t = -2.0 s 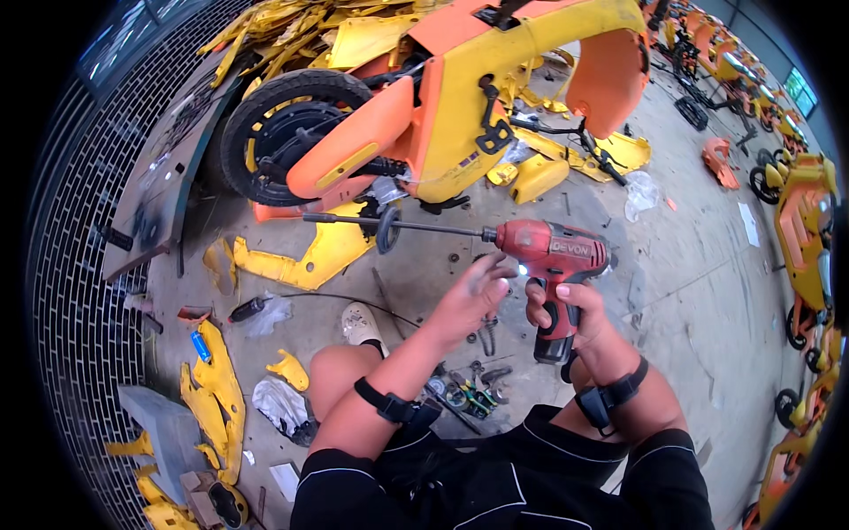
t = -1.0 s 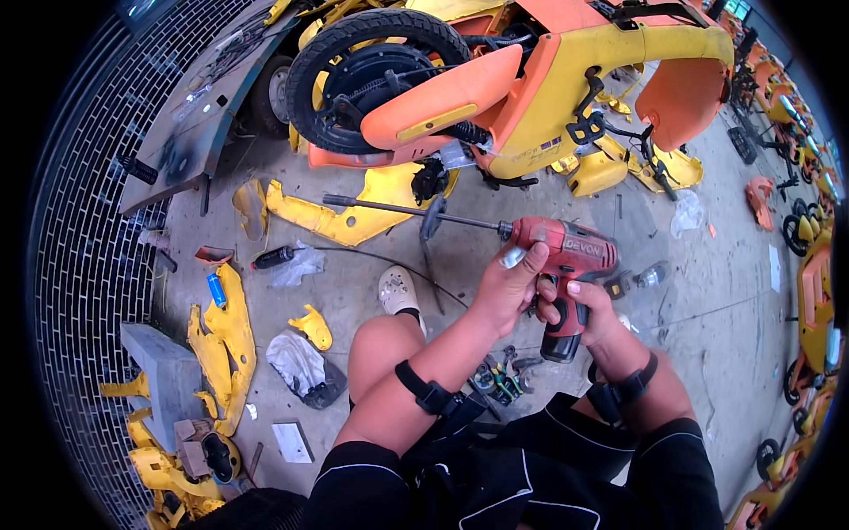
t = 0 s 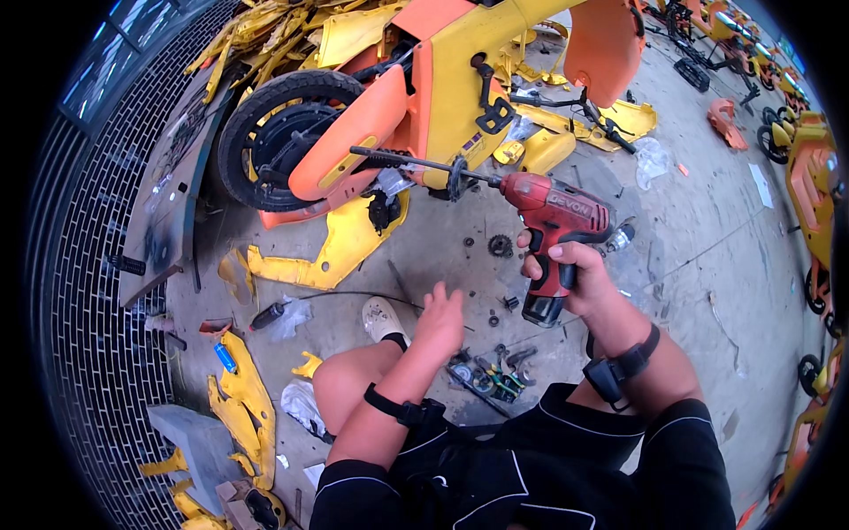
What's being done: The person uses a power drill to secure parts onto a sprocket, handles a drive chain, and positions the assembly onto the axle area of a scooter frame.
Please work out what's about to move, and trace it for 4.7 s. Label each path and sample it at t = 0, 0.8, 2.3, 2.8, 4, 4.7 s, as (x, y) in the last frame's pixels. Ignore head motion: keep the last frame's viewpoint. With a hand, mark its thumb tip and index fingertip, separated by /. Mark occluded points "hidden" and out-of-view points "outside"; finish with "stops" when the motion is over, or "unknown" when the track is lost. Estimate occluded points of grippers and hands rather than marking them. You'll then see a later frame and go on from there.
red cordless drill with long bit: (554, 221) (581, 245) (587, 283) (547, 281) (566, 270) (575, 273)
black toothed sprocket ring: (456, 178) (477, 197) (479, 276) (450, 260) (479, 238) (496, 241)
short drive chain piece: hidden (389, 307) (410, 241) (420, 275) (450, 273) (479, 261)
left hand: (451, 321)/(457, 294) (390, 308)/(383, 312) (402, 236)/(390, 237) (426, 227)/(406, 219) (439, 258)/(429, 209) (458, 235)/(449, 204)
right hand: (557, 252)/(528, 221) (577, 284)/(543, 248) (597, 323)/(555, 285) (553, 323)/(518, 286) (574, 311)/(530, 270) (577, 318)/(539, 273)

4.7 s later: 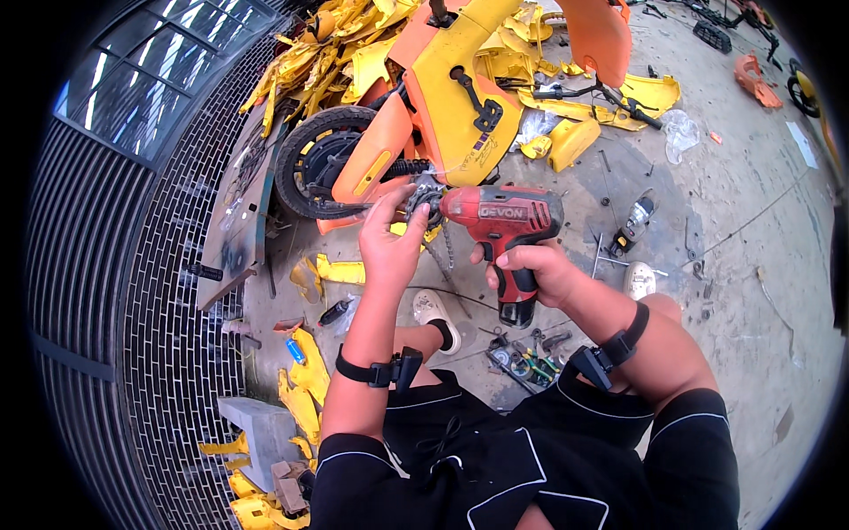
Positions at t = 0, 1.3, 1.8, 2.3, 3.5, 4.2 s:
black toothed sprocket ring: (427, 205) (437, 200) (439, 209) (432, 225) (436, 210) (438, 191)
short drive chain piece: (442, 228) (431, 223) (416, 215) (417, 243) (422, 197) (429, 189)
left hand: (421, 209)/(412, 189) (421, 208)/(415, 197) (395, 189)/(389, 178) (416, 198)/(408, 169) (421, 200)/(407, 176) (431, 199)/(417, 179)
right hand: (506, 261)/(479, 229) (515, 262)/(487, 230) (510, 264)/(483, 234) (500, 274)/(473, 244) (489, 270)/(471, 240) (487, 268)/(475, 228)

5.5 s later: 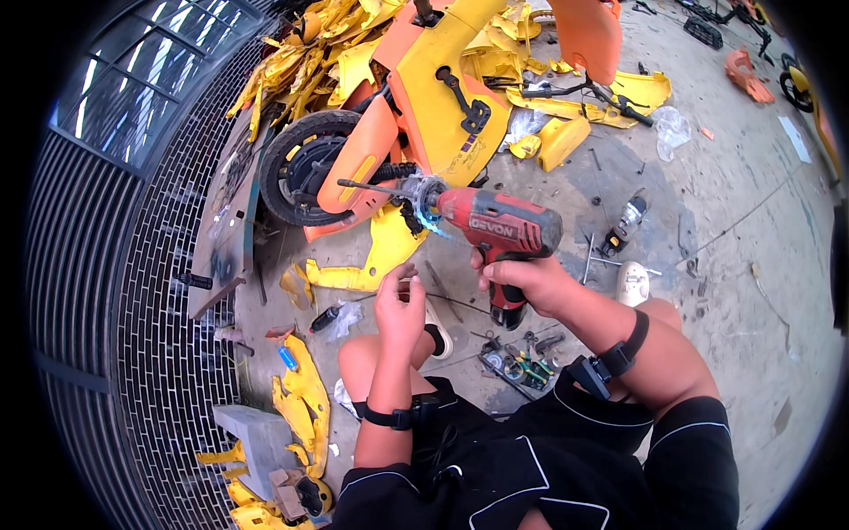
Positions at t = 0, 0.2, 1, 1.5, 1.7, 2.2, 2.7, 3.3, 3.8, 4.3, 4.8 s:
red cordless drill with long bit: (497, 233) (496, 233) (490, 234) (487, 236) (487, 236) (488, 234) (485, 239) (480, 245) (470, 247) (463, 246) (468, 230)
black toothed sprocket ring: (427, 199) (426, 199) (413, 201) (410, 203) (412, 205) (417, 208) (413, 216) (426, 230) (417, 223) (422, 222) (426, 213)
short drive chain piece: (424, 219) (422, 221) (407, 223) (405, 224) (411, 225) (408, 219) (416, 227) (417, 226) (413, 223) (413, 224) (415, 217)
left hand: (415, 279)/(408, 267) (413, 280)/(408, 267) (412, 283)/(407, 271) (410, 282)/(407, 270) (410, 282)/(407, 270) (413, 282)/(409, 271) (423, 246)/(404, 225) (418, 229)/(417, 220) (421, 225)/(413, 217) (418, 228)/(409, 220) (420, 225)/(409, 212)
right hand: (490, 273)/(474, 244) (489, 271)/(473, 242) (483, 271)/(467, 244) (480, 272)/(465, 246) (481, 271)/(467, 247) (479, 271)/(467, 247) (479, 278)/(464, 250) (476, 279)/(465, 255) (459, 280)/(452, 253) (452, 277)/(447, 253) (464, 260)/(453, 237)

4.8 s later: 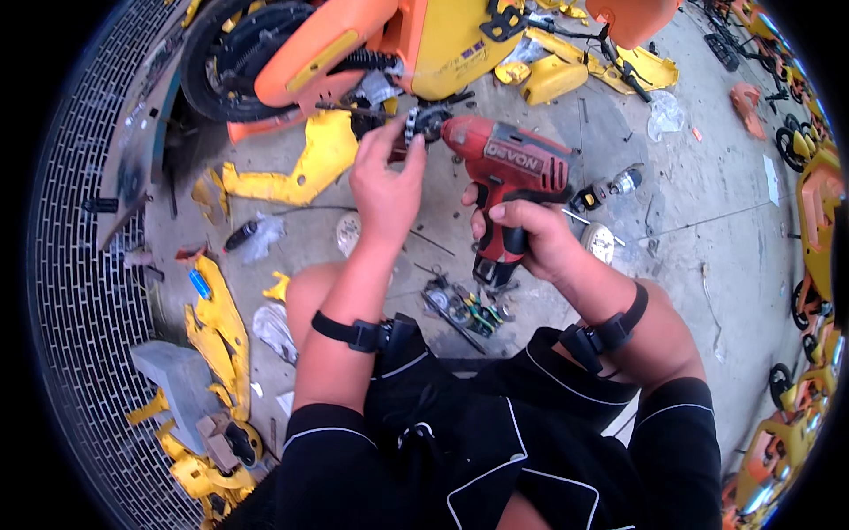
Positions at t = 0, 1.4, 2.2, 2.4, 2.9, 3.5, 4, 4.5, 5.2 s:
red cordless drill with long bit: (508, 170) (473, 302) (487, 303) stops
black toothed sprocket ring: (428, 125) (378, 168) (425, 169) (435, 169) (436, 160) (512, 192) (481, 174) (490, 165) (475, 175)
short drive chain piece: (411, 126) (361, 161) (405, 165) (417, 163) (416, 151) (498, 181) (463, 156) (440, 191) (450, 176)
round ball bearing: hidden hidden hidden hidden (499, 156) (520, 197) (506, 181) (494, 169) (503, 175)
left hand: (418, 139)/(403, 117) (361, 170)/(357, 164) (411, 177)/(401, 166) (420, 173)/(413, 166) (421, 162)/(415, 156) (502, 195)/(501, 178) (467, 169)/(472, 157) (445, 166)/(452, 174) (466, 183)/(462, 173)
right hand: (500, 213)/(476, 171) (484, 304)/(472, 283) (517, 205)/(518, 198) (518, 212)/(518, 208) (494, 169)/(500, 154) (525, 223)/(527, 192) (494, 204)/(489, 156) (494, 172)/(497, 159) (519, 161)/(499, 178)

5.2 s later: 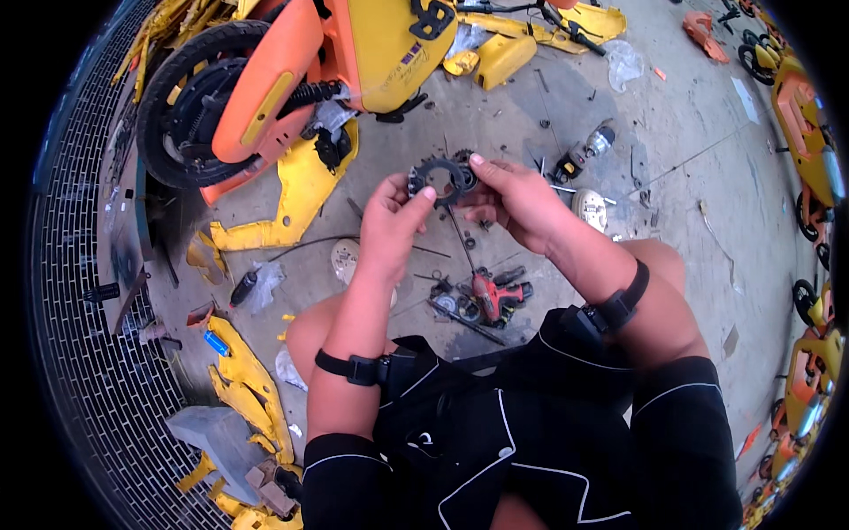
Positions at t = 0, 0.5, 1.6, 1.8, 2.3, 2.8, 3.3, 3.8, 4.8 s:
black toothed sprocket ring: (438, 182) (449, 178) (414, 196) (388, 198) (274, 237) (265, 244) (299, 237) (332, 203) (443, 180)
short drive chain piece: (414, 188) (438, 197) (398, 198) (369, 197) (255, 244) (254, 253) (280, 241) (314, 210) (431, 171)
round ball bearing: (464, 174) (460, 183) (425, 200) (397, 199) (328, 221) (272, 243) (303, 243) (340, 205) (455, 193)
small thin metal piece: hidden hidden hidden hidden hidden hidden hidden (420, 223) (475, 174)
left hand: (431, 191)/(425, 182) (443, 183)/(446, 178) (423, 205)/(415, 189) (394, 202)/(384, 187) (266, 228)/(263, 220) (261, 244)/(263, 238) (294, 243)/(289, 238) (331, 205)/(325, 200) (452, 187)/(439, 169)
right hand: (475, 156)/(462, 177) (469, 201)/(472, 185) (435, 220)/(420, 190) (415, 218)/(404, 184) (423, 262)/(426, 253) (435, 311)/(433, 309) (428, 317)/(430, 316) (416, 233)/(421, 227) (482, 183)/(478, 163)

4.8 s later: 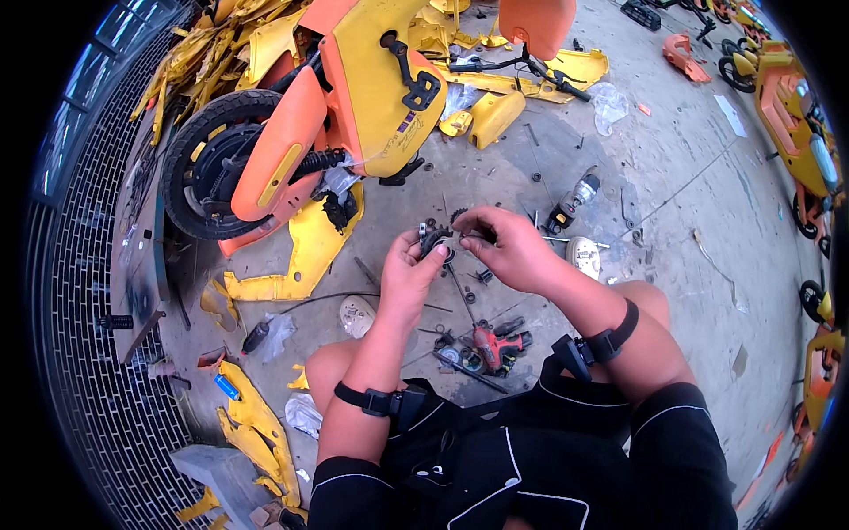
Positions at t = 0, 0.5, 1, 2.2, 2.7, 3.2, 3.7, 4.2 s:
black toothed sprocket ring: (434, 241) (437, 243) (437, 244) (422, 233) (412, 232) (413, 233) (423, 232) (424, 233)
short drive chain piece: (423, 233) (424, 229) (422, 232) (401, 230) (391, 231) (391, 232) (403, 231) (409, 233)
round ball bearing: (444, 252) (447, 251) (446, 253) (427, 238) (420, 237) (420, 239) (432, 239) (435, 239)
small thin metal piece: (459, 235) (450, 239) (453, 247) (445, 209) (429, 229) (434, 223) (434, 230) (435, 231)
left hand: (441, 247)/(430, 231) (440, 244)/(432, 229) (443, 242)/(434, 232) (419, 235)/(412, 226) (416, 236)/(402, 228) (416, 236)/(403, 227) (425, 236)/(415, 226) (432, 238)/(416, 224)
right hand: (465, 243)/(461, 225) (458, 247)/(455, 228) (463, 251)/(463, 242) (450, 217)/(459, 213) (435, 246)/(435, 228) (441, 229)/(438, 219) (442, 232)/(442, 221) (448, 240)/(448, 226)

